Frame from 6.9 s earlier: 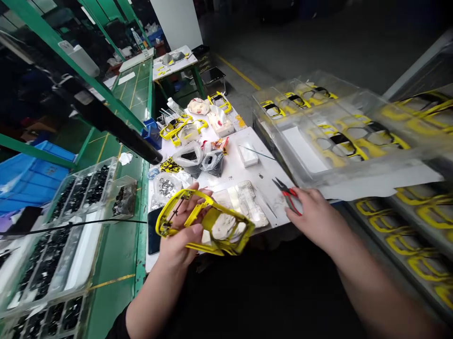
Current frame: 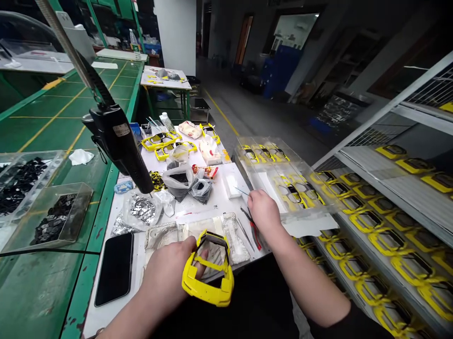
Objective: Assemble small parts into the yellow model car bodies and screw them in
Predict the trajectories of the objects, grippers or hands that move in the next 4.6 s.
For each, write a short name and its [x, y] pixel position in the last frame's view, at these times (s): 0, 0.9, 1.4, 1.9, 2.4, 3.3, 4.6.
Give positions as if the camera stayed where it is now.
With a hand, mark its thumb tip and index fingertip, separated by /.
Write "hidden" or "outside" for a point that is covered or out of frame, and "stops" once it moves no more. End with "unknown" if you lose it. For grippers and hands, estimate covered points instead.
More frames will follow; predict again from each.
yellow model car body: [209, 269] [225, 256] [226, 236] [224, 253] [223, 265] [224, 258] [225, 257]
left hand: [203, 251]/[193, 260] [222, 244]/[228, 235] [226, 234]/[223, 221] [225, 254]/[225, 248] [239, 307]/[230, 242] [242, 290]/[231, 247] [244, 284]/[231, 250]
right hand: [251, 197]/[249, 201] [252, 196]/[253, 200] [253, 214]/[251, 205] [232, 257]/[229, 234] [227, 259]/[227, 240] [237, 266]/[235, 235] [261, 238]/[254, 229]

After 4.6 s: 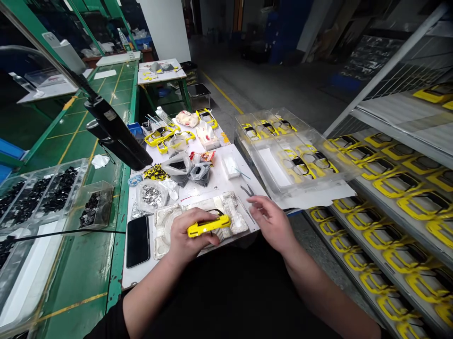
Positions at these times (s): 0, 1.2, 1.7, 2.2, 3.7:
yellow model car body: [209, 224] [234, 263] [232, 256] [227, 259] [242, 265]
red-handled pliers: [251, 195] [260, 205] [265, 211] [272, 216] [255, 225]
left hand: [223, 244]/[216, 220] [225, 225]/[231, 211] [220, 224]/[229, 206] [221, 224]/[221, 204] [257, 242]/[240, 208]
right hand: [250, 209]/[247, 202] [280, 211]/[274, 205] [273, 229]/[272, 211] [272, 229]/[273, 219] [256, 234]/[260, 236]

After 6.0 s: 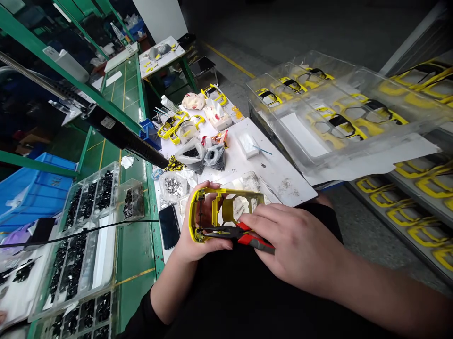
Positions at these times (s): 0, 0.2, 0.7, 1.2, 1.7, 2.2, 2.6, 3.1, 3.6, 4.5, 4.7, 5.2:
yellow model car body: [225, 216] [224, 215] [200, 205] [224, 207] [226, 216] [224, 214] [221, 212] [227, 216] [229, 214] [228, 216] [229, 215] [231, 221]
red-handled pliers: [242, 235] [240, 237] [288, 187] [279, 179] [283, 179] stops
left hand: [231, 249]/[213, 186] [228, 251]/[205, 187] [208, 226]/[192, 174] [224, 207]/[231, 201] [222, 225]/[223, 207] [223, 222]/[220, 204] [223, 222]/[219, 201] [237, 228]/[233, 202] [241, 233]/[232, 199] [238, 249]/[230, 202] [240, 228]/[233, 201] [243, 257]/[237, 206]
right hand: [256, 238]/[240, 224] [253, 242]/[236, 228] [288, 201]/[288, 184] [271, 195]/[272, 180] [234, 212]/[224, 196] [233, 209]/[226, 194] [231, 215]/[225, 193] [242, 211]/[236, 210] [249, 222]/[238, 202] [248, 221]/[238, 202] [248, 220]/[239, 203] [251, 226]/[243, 212]

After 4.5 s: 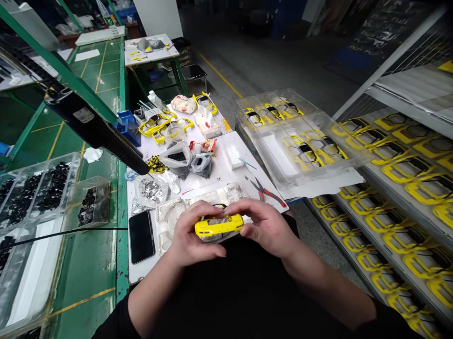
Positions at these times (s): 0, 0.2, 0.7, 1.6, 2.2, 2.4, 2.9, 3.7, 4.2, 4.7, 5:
yellow model car body: [219, 227] [220, 226] [223, 232] [240, 243] [232, 238] [235, 240] [236, 241] [221, 236] [206, 231] [207, 225] [207, 225]
left hand: [229, 262]/[222, 213] [231, 239]/[225, 212] [234, 270]/[228, 217] [258, 273]/[245, 231] [249, 273]/[235, 200] [255, 271]/[239, 198] [261, 269]/[243, 198] [235, 265]/[223, 205] [221, 254]/[209, 212] [219, 254]/[210, 215] [217, 239]/[211, 209]
right hand: [240, 233]/[228, 213] [240, 232]/[229, 213] [242, 238]/[233, 224] [252, 238]/[249, 241] [228, 242]/[223, 234] [224, 244]/[223, 236] [226, 237]/[230, 246] [228, 234]/[218, 223] [224, 235]/[216, 218] [225, 229]/[217, 215] [225, 229]/[216, 214]

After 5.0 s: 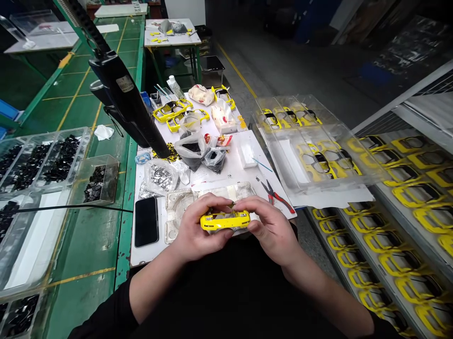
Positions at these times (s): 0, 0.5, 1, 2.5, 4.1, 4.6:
yellow model car body: [225, 219] [225, 221] [235, 218] hidden outside outside
right hand: [247, 226]/[234, 210] [246, 226]/[234, 211] [258, 225]/[241, 210] unknown

